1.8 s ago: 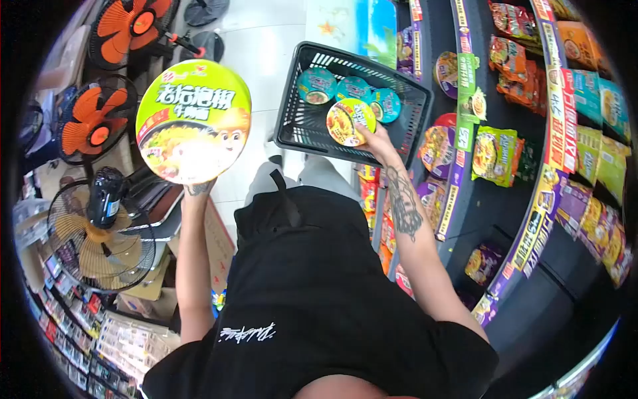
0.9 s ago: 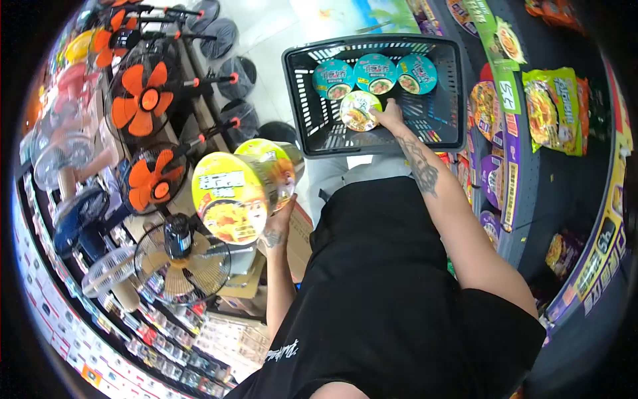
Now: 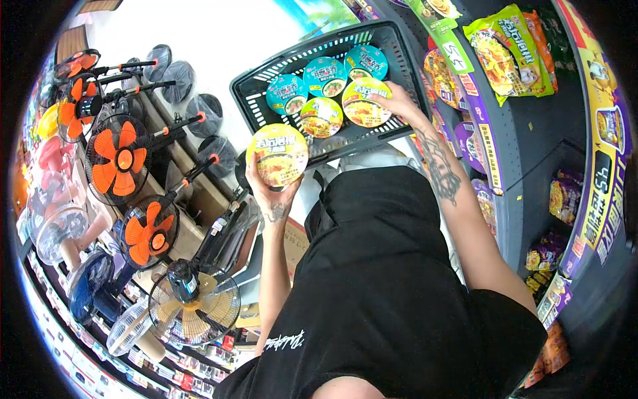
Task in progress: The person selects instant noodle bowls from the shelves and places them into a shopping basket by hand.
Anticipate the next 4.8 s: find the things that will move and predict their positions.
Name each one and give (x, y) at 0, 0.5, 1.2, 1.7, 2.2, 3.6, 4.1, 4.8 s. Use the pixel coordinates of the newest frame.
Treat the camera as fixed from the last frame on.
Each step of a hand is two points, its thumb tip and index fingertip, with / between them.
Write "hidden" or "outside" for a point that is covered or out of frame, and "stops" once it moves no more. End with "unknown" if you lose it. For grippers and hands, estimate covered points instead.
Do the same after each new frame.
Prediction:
green instant noodle bowl: (277, 156) (291, 158) (298, 146) (285, 108) (273, 101) hidden hidden hidden
left hand: (302, 175)/(254, 153) (312, 177)/(266, 156) (321, 167)/(272, 142) (306, 131)/(272, 109) (297, 129)/(280, 111) unknown
right hand: (370, 97)/(376, 88) (362, 98)/(364, 90) (356, 111)/(355, 90) (299, 106)/(300, 96) (293, 99)/(295, 91) (399, 188)/(390, 178) (473, 246)/(464, 230) unknown

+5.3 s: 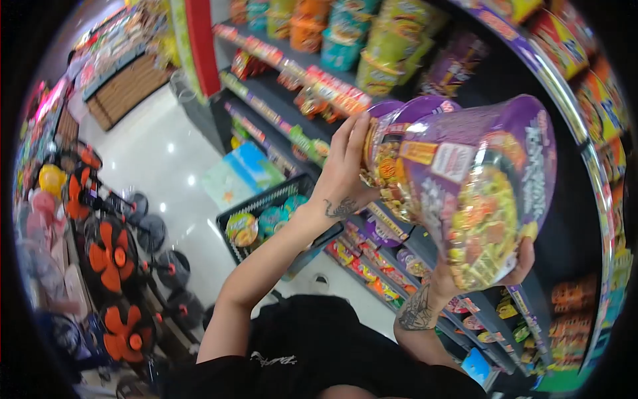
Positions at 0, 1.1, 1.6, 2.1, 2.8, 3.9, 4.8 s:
purple instant noodle bowl: (478, 190) (276, 197) (271, 216) stops
purple instant noodle bowl: (409, 150) (228, 269) (228, 302) (239, 276) (290, 227) (300, 199) (300, 199)
purple instant noodle bowl: (379, 150) hidden (245, 279) (252, 266) (263, 245) (258, 252) (257, 257)
left hand: (387, 184)/(367, 114) (228, 285)/(225, 275) (260, 300)/(248, 297) (258, 293)/(250, 283) (267, 269)/(257, 238) (270, 270)/(241, 247) (259, 275)/(251, 262)
right hand: (439, 239)/(526, 251) (289, 199)/(290, 197) (276, 211)/(277, 210) (277, 211)/(285, 212) (302, 226)/(301, 224) (291, 221)/(289, 225) (259, 251)/(261, 245)

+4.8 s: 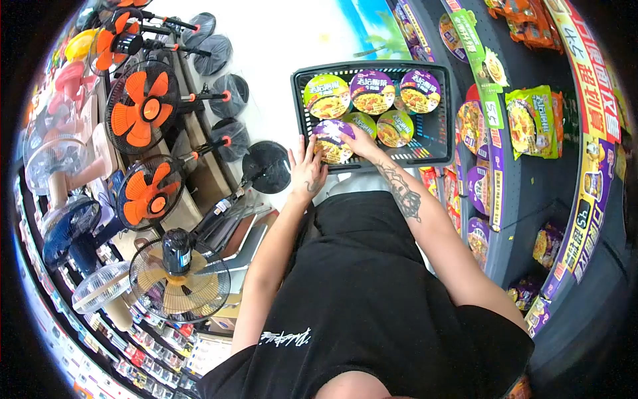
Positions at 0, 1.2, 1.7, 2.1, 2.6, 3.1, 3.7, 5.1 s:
left hand: (325, 168)/(322, 148) (334, 171)/(332, 152) (356, 167)/(355, 154) (598, 283)/(618, 268) unknown
right hand: (338, 134)/(344, 125) (390, 121)/(387, 124) (423, 229)/(418, 225) (439, 235)/(434, 228) (484, 310)/(485, 299) (532, 375)/(551, 369) unknown

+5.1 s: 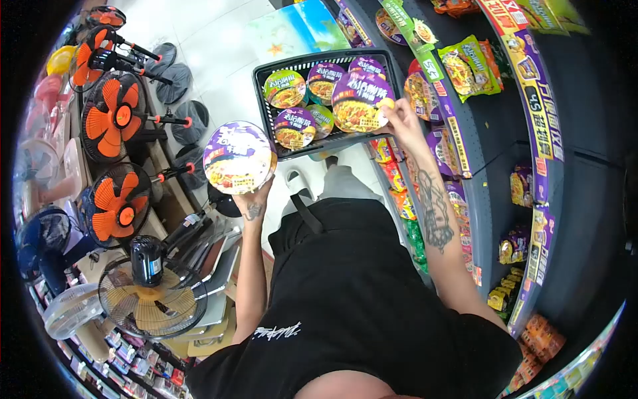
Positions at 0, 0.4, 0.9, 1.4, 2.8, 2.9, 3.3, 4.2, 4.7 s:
purple instant noodle bowl: (363, 103) (341, 117) stops
purple instant noodle bowl: (238, 158) (235, 151) (258, 148) (309, 120) (376, 109) (376, 109) (376, 113) stops
purple instant noodle bowl: hidden (266, 152) (287, 151) hidden (283, 148) (285, 145) (286, 139) (285, 91) (286, 86)
left hand: (261, 176)/(246, 162) (289, 163)/(258, 152) (305, 158)/(279, 150) (297, 148)/(287, 131) (296, 143)/(271, 131) (310, 159)/(268, 127) (308, 154)/(267, 123) (288, 117)/(271, 99) (292, 126)/(299, 100)
right hand: (384, 108)/(390, 112) (352, 116)/(358, 117) (346, 115)/(352, 119) (325, 138)/(340, 103) (385, 128)/(372, 110) (384, 129)/(372, 112) (378, 126)/(372, 115) (305, 96)/(301, 94) (349, 137)/(342, 136)

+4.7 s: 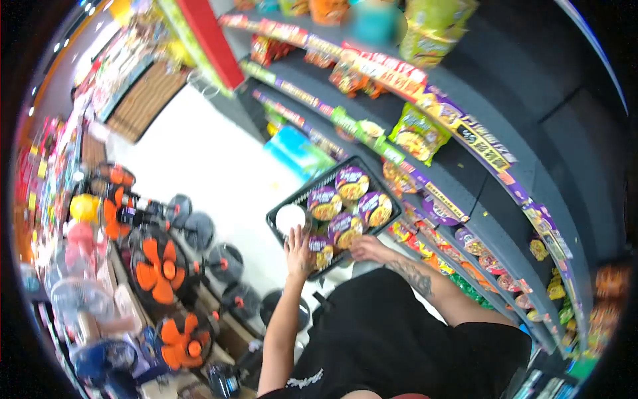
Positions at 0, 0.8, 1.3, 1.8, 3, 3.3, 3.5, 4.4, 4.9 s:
green instant noodle bowl: hidden outside outside (528, 22) (342, 236) (326, 232) (341, 227) (324, 200) (324, 200)
green instant noodle bowl: (439, 12) (439, 12) (433, 12) (496, 51) (305, 253) (279, 267) (257, 282) (296, 248) (367, 199)
green instant noodle bowl: (427, 45) (427, 45) (433, 51) (491, 88) hidden hidden hidden hidden (327, 234)
left hand: (311, 253)/(308, 231) (419, 93)/(386, 55) (452, 49)/outside (504, 94)/(482, 39) (284, 248)/(304, 228) (292, 285)/(283, 275) (280, 292)/(264, 287) (317, 262)/(297, 252) (339, 254)/(308, 223)
right hand: (357, 243)/(352, 243) (392, 240)/(388, 242) (460, 245)/(453, 237) (560, 149)/(571, 123) (351, 280)/(351, 254) (351, 250)/(346, 214) (356, 216)/(347, 221) (340, 226)/(335, 210) (379, 193)/(368, 196)

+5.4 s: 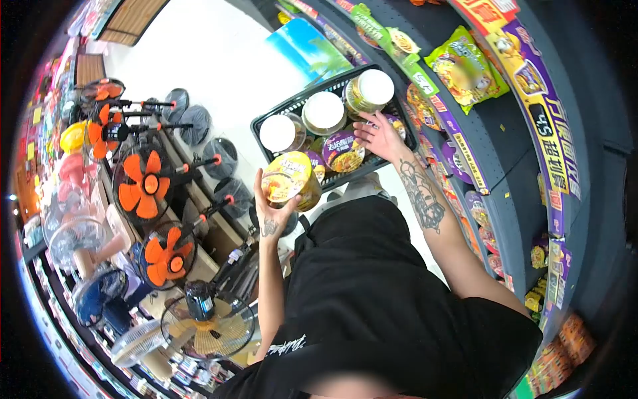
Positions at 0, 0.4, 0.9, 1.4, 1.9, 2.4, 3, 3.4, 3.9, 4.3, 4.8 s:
green instant noodle bowl: (291, 181) (307, 185) (299, 175) stops
stack of two green noodle bowls: hidden hidden hidden hidden hidden hidden hidden hidden (350, 130) (239, 215) (255, 229)
left hand: (297, 196)/(260, 170) (275, 191)/(268, 187) (276, 198)/(277, 191) (283, 164)/(282, 151) unknown
right hand: (378, 112)/(360, 119) (314, 178)/(318, 163) (320, 163)/(323, 177) (358, 192)/(359, 193) (406, 194)/(410, 183) (452, 221)/(456, 209) unknown

